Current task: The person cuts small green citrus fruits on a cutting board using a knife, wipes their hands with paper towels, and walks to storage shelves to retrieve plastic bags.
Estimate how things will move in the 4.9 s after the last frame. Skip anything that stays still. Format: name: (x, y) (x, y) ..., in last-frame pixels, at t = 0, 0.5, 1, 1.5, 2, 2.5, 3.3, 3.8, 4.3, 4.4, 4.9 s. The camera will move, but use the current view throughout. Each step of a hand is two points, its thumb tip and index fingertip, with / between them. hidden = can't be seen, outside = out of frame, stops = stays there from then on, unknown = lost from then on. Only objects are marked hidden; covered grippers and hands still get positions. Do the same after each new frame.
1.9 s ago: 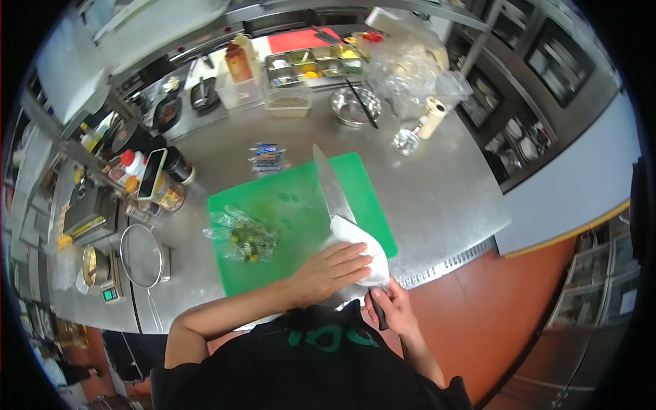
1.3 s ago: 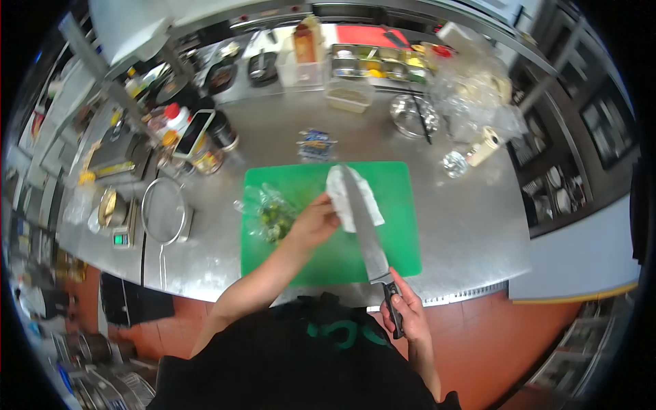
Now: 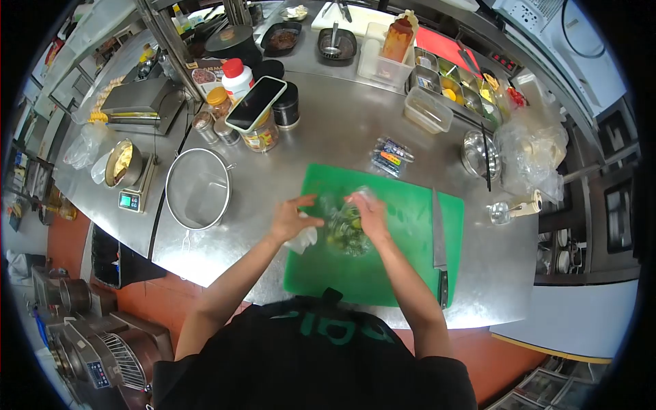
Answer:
white paper towel: (302, 239) (333, 236) (330, 249) (332, 251) (332, 252) (330, 251) (148, 323) (100, 312) (115, 267) (114, 268) hidden
clear plastic bag: (350, 223) (355, 222) (362, 218) (381, 214) (382, 215) (409, 219) (204, 305) (134, 309) (112, 266) (148, 287) (148, 287)
left hand: (320, 217)/(314, 194) (347, 217)/(345, 202) (350, 243)/(347, 205) (350, 246)/(349, 207) (349, 246)/(349, 209) (347, 243)/(349, 211) (169, 319)/(171, 305) (95, 300)/(93, 298) (101, 273)/(115, 272) (96, 268)/(108, 274) (132, 275)/(129, 268)
right hand: (351, 199)/(348, 202) (351, 202)/(347, 199) (380, 192)/(370, 194) (413, 190)/(401, 190) (403, 187)/(391, 190) (438, 203)/(429, 201) (163, 387)/(138, 316) (91, 301)/(97, 296) (135, 301)/(137, 288) (162, 301)/(167, 295) (217, 330)/(226, 331)

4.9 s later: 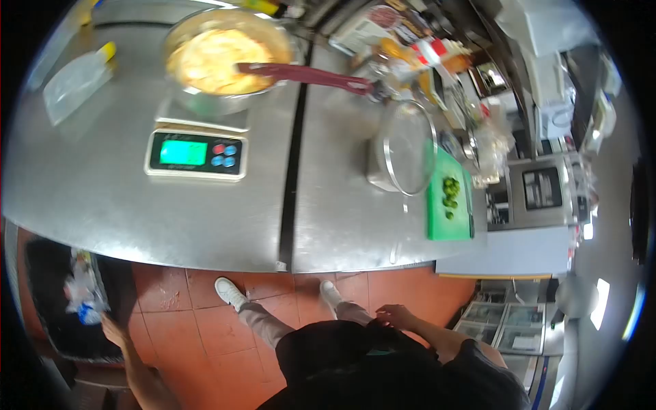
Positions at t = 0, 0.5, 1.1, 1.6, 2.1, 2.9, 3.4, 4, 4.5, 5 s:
white paper towel: hidden hidden hidden hidden (493, 78) (499, 178) (409, 260) (211, 365) hidden hidden
left hand: (111, 319)/(100, 309) (218, 361)/(204, 363) (372, 321)/(363, 329) (506, 28)/(494, 24) (489, 99)/(486, 93) (484, 177)/(481, 174) (487, 214)/(485, 207) (196, 380)/(197, 370) (385, 287)/(379, 287) (458, 221)/(458, 214)
right hand: (378, 315)/(377, 313) (459, 296)/(459, 296) (482, 213)/(483, 211) (493, 206)/(491, 204) (507, 191)/(505, 187) (514, 210)/(514, 187) (496, 227)/(500, 216) (481, 210)/(480, 205) (474, 223)/(480, 217) (471, 220)/(471, 219)

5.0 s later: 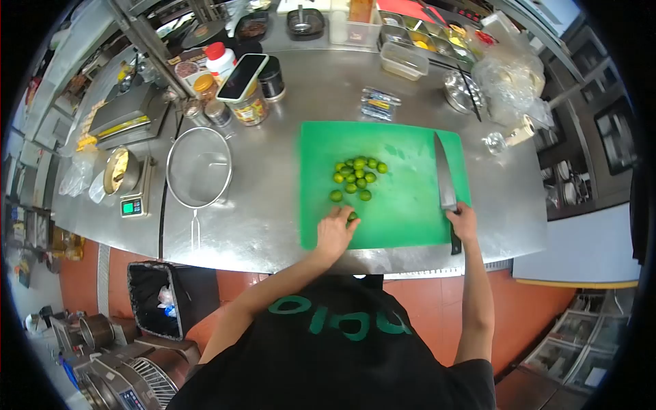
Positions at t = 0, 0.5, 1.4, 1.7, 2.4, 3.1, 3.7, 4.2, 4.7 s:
chef's knife with black handle: (447, 193) (340, 218) (328, 215) (324, 215) (360, 186) (340, 222) (328, 212) (369, 189) (336, 213)
small green lime: (352, 216) (311, 222) (318, 216) (325, 217) (350, 200) stops
small green lime: (336, 196) (336, 196) (336, 196) (336, 196) (332, 192) (323, 216) (328, 218) (345, 199) (345, 199)
small green lime: hidden hidden hidden hidden hidden hidden (338, 176) (335, 175) (315, 212)
left hand: (353, 221)/(348, 211) (324, 220)/(315, 214) (325, 214)/(319, 217) (326, 217)/(320, 217) (339, 196)/(329, 187) (333, 214)/(321, 214) (334, 220)/(322, 215) (339, 179)/(330, 171) (326, 212)/(317, 210)
right hand: (450, 213)/(453, 211) (368, 250)/(366, 233) (354, 246)/(362, 240) (338, 234)/(344, 230) (373, 222)/(378, 218) (368, 257)/(372, 243) (346, 234)/(351, 229) (380, 226)/(386, 223) (358, 243)/(362, 242)

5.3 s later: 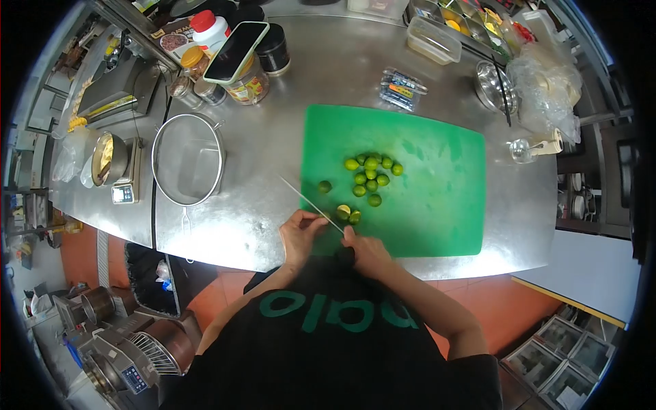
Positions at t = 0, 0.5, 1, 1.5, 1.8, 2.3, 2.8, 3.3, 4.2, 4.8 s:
chef's knife with black handle: (325, 216) (373, 188) (338, 213) (336, 218) (328, 210) (335, 215) (317, 196) (422, 187) (336, 221) (329, 195)
small green lime: (319, 222) (341, 206) (341, 206) (341, 206) (341, 206) (341, 206) (341, 206) hidden hidden hidden
small green lime: (324, 187) (323, 190) (322, 221) (322, 222) hidden hidden hidden hidden hidden hidden
small green lime: hidden hidden hidden hidden hidden hidden hidden (376, 167) (308, 216) (325, 212)
left hand: (323, 219)/(315, 218) (330, 190)/(321, 181) (332, 220)/(319, 214) (331, 218)/(318, 228) (328, 218)/(316, 225) (334, 221)/(321, 222) (326, 225)/(323, 223) (379, 177)/(376, 162) (321, 213)/(313, 212) (327, 216)/(316, 212)
right hand: (342, 245)/(349, 236) (382, 236)/(391, 230) (353, 246)/(360, 241) (357, 259)/(368, 252) (350, 245)/(358, 240) (360, 255)/(369, 247) (336, 224)/(343, 219) (414, 227)/(419, 224) (361, 259)/(367, 253) (343, 234)/(349, 226)

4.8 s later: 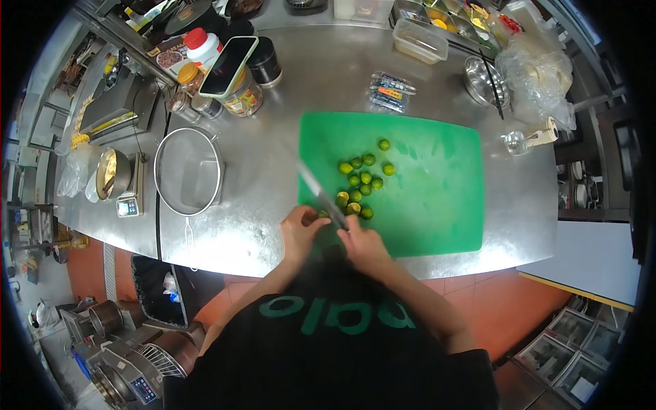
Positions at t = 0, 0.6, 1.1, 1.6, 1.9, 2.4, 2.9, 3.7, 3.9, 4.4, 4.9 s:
chef's knife with black handle: (324, 199) (323, 214) (326, 225) (310, 213) (310, 209) (402, 197) (309, 222) (316, 220) (302, 213) (407, 197) (329, 219)
small green lime: (345, 168) (277, 206) (309, 227) hidden hidden hidden hidden hidden hidden hidden hidden
small green lime: hidden hidden hidden hidden (357, 160) (361, 159) (289, 235) hidden hidden hidden hidden
left hand: (324, 219)/(313, 216) (286, 207)/(278, 200) (314, 221)/(308, 236) (313, 219)/(312, 236) (322, 232)/(312, 229) (365, 167)/(362, 151) (295, 238)/(291, 229) (314, 223)/(310, 240) (316, 231)/(310, 238) (349, 203)/(334, 199) (282, 214)/(276, 208)
right hand: (339, 236)/(345, 228) (347, 247)/(353, 237) (353, 258)/(359, 252) (337, 248)/(344, 239) (328, 238)/(335, 232) (398, 231)/(401, 228) (336, 251)/(338, 242) (347, 255)/(353, 248) (323, 240)/(329, 233) (404, 241)/(409, 234) (358, 253)/(361, 243)

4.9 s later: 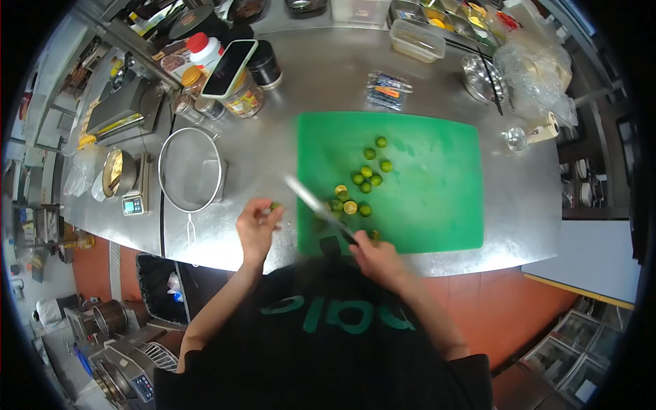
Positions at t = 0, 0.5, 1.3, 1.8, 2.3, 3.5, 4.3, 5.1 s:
chef's knife with black handle: (326, 214) (320, 221) (303, 214) (407, 191) (321, 223) (309, 217) (404, 188) (307, 219)
small green lime: (275, 207) (308, 226) (305, 229) hidden hidden hidden hidden hidden
small green lime: hidden hidden hidden hidden (273, 219) (306, 226) hidden hidden
left hand: (280, 209)/(273, 204) (314, 228)/(306, 222) (313, 228)/(304, 225) (336, 222)/(329, 210) (276, 225)/(267, 214) (314, 224)/(307, 240) (321, 205)/(306, 209) (278, 239)/(273, 229)
right hand: (355, 249)/(358, 238) (349, 253)/(354, 248) (323, 241)/(332, 236) (402, 234)/(410, 235) (359, 251)/(365, 245) (338, 248)/(344, 238) (401, 231)/(406, 231) (333, 246)/(338, 237)

